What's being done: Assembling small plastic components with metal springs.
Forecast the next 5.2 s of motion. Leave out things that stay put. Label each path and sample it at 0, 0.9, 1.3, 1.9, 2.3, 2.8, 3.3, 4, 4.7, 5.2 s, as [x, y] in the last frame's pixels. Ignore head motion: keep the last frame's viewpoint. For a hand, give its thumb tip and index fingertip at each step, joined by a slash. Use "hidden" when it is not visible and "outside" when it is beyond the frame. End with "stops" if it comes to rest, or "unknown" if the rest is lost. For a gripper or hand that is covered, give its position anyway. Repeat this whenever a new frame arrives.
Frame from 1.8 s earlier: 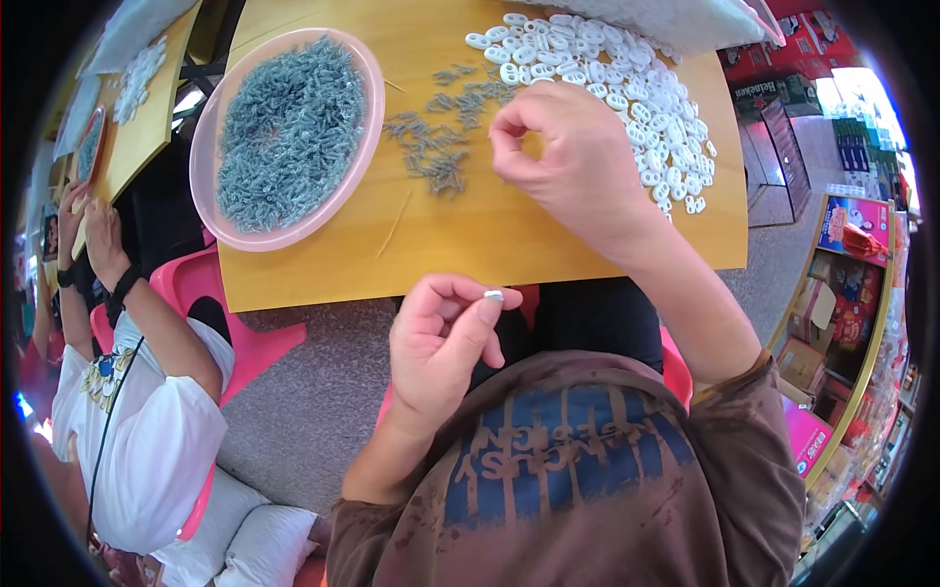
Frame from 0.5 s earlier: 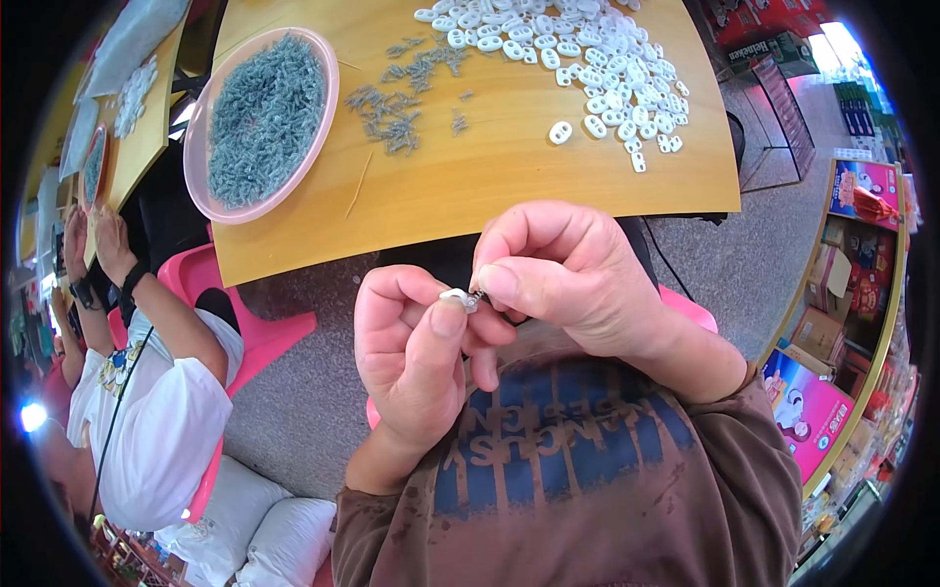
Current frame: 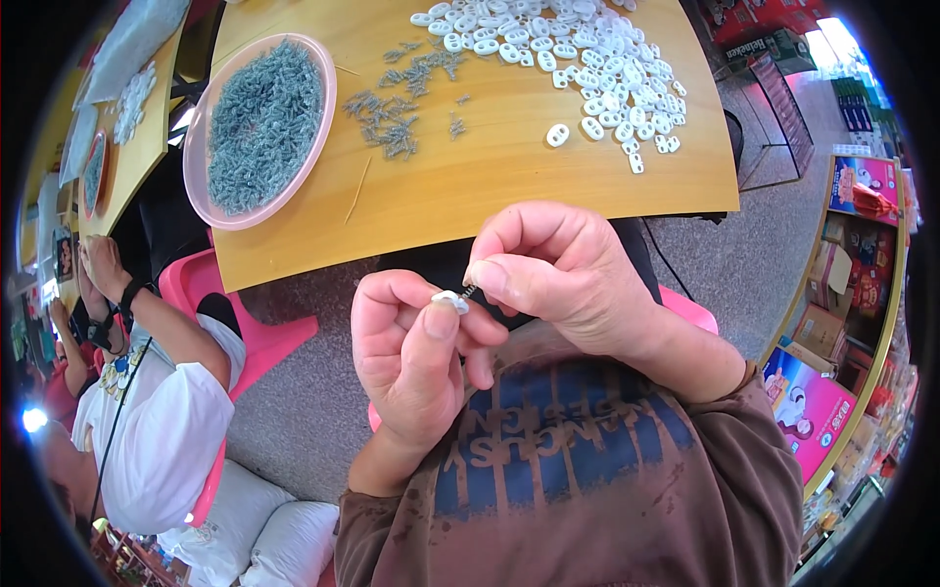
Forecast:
white plastic cord-lock insert: [449, 301] [444, 290] [450, 291] [451, 289] [457, 295] [458, 289] [462, 285] [452, 274] [459, 277] [483, 275]
small metal spring: [468, 291] [460, 291] [464, 293] hidden hidden hidden hidden [467, 269] [474, 271] [502, 267]
white oval cord-lock shell: [557, 135] [557, 135] [557, 135] [557, 135] [557, 135] [557, 135] [557, 135] [561, 132] [559, 130] [581, 208]
left hand: [432, 305]/[424, 287] [435, 295]/[422, 278] [440, 299]/[427, 282] [440, 300]/[434, 268] [453, 313]/[442, 270] [450, 306]/[448, 263] [461, 304]/[455, 262] [443, 287]/[441, 253] [451, 289]/[449, 255] [474, 288]/[470, 241]
right hand: [485, 264]/[481, 276] [483, 287]/[475, 283] [482, 293]/[473, 287] [487, 282]/[478, 283] [484, 287]/[482, 288] [491, 285]/[486, 291] [492, 282]/[494, 279] [568, 150]/[567, 120] [563, 144]/[562, 124] [581, 196]/[537, 188]

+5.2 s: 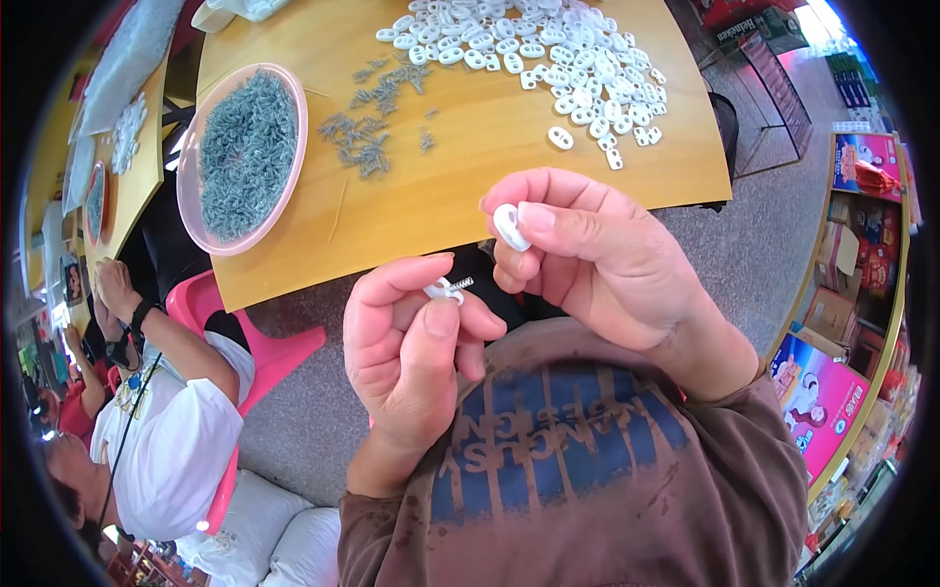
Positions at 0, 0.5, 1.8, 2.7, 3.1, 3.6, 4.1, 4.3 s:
white plastic cord-lock insert: [442, 292] [463, 287] [462, 287] [466, 291] [466, 292] [479, 301] [478, 312] [480, 321]
small metal spring: [461, 283] [480, 276] [476, 276] hidden hidden hidden hidden hidden
white oval cord-lock shell: [511, 226] [498, 256] [488, 258] [471, 277] [469, 282] [492, 279] [487, 290] [482, 298]
left hand: [435, 305]/[428, 259] [462, 303]/[451, 256] [464, 299]/[451, 261] [472, 300]/[455, 267] [474, 307]/[443, 267] [480, 324]/[452, 271] [484, 333]/[454, 285] [492, 335]/[445, 296]
right hand: [533, 206]/[491, 201] [522, 243]/[483, 228] [512, 256]/[479, 238] [506, 279]/[483, 252] [509, 277]/[476, 253] [525, 282]/[487, 261] [515, 294]/[480, 275] [510, 297]/[475, 281]

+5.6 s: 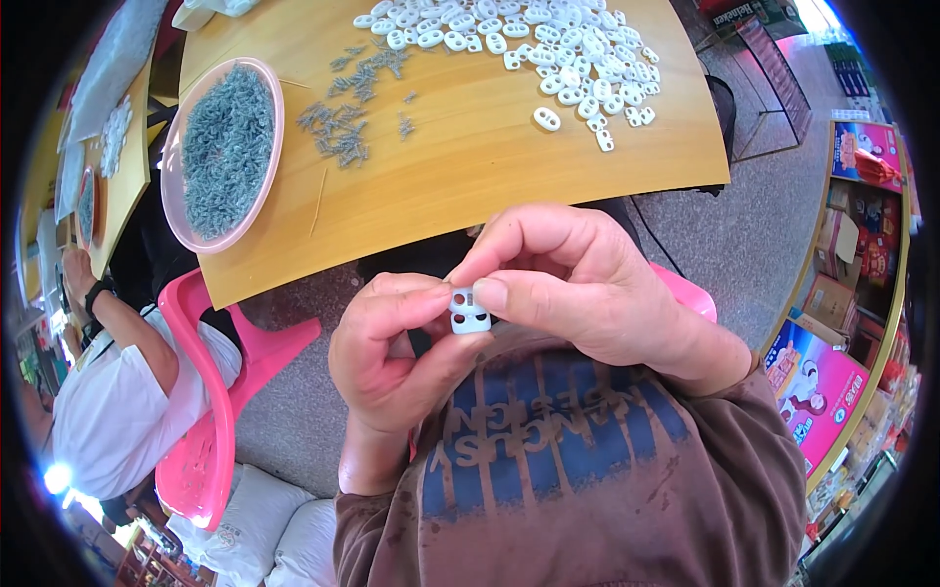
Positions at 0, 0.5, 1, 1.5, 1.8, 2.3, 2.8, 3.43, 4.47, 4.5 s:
white plastic cord-lock insert: [470, 321] [467, 324] [460, 331] [467, 342] [464, 348] [480, 372] [479, 369] [482, 365] [495, 362] [499, 365]
white oval cord-lock shell: [468, 301] [467, 306] [462, 312] [471, 324] [468, 330] [486, 360] [483, 358] [476, 344] [496, 344] [500, 347]
left hand: [484, 329]/[439, 290] [480, 336]/[436, 303] [480, 341]/[427, 311] [473, 355]/[430, 320] [468, 364]/[427, 322] [483, 383]/[447, 348] [485, 377]/[454, 353] [525, 396]/[465, 315] [538, 390]/[471, 304] [540, 395]/[475, 305]
right hand: [484, 293]/[459, 284] [487, 313]/[456, 296] [486, 323]/[451, 300] [490, 361]/[454, 307] [488, 373]/[455, 316] [492, 394]/[475, 348] [496, 387]/[472, 351] [506, 363]/[463, 321] [521, 368]/[482, 317] [523, 373]/[482, 321]

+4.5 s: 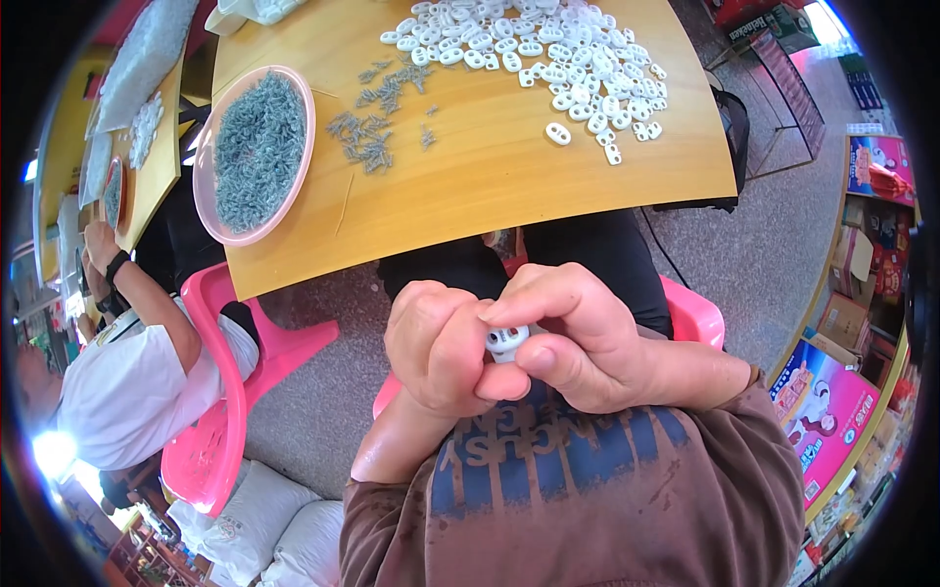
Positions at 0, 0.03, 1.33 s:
white plastic cord-lock insert: [504, 354] [507, 357] [505, 332]
white oval cord-lock shell: [505, 338] [508, 340] [506, 317]
left hand: [543, 382]/[485, 301] [544, 386]/[488, 302] [537, 361]/[496, 284]
right hand: [527, 360]/[493, 311] [529, 364]/[493, 315] [537, 327]/[510, 298]

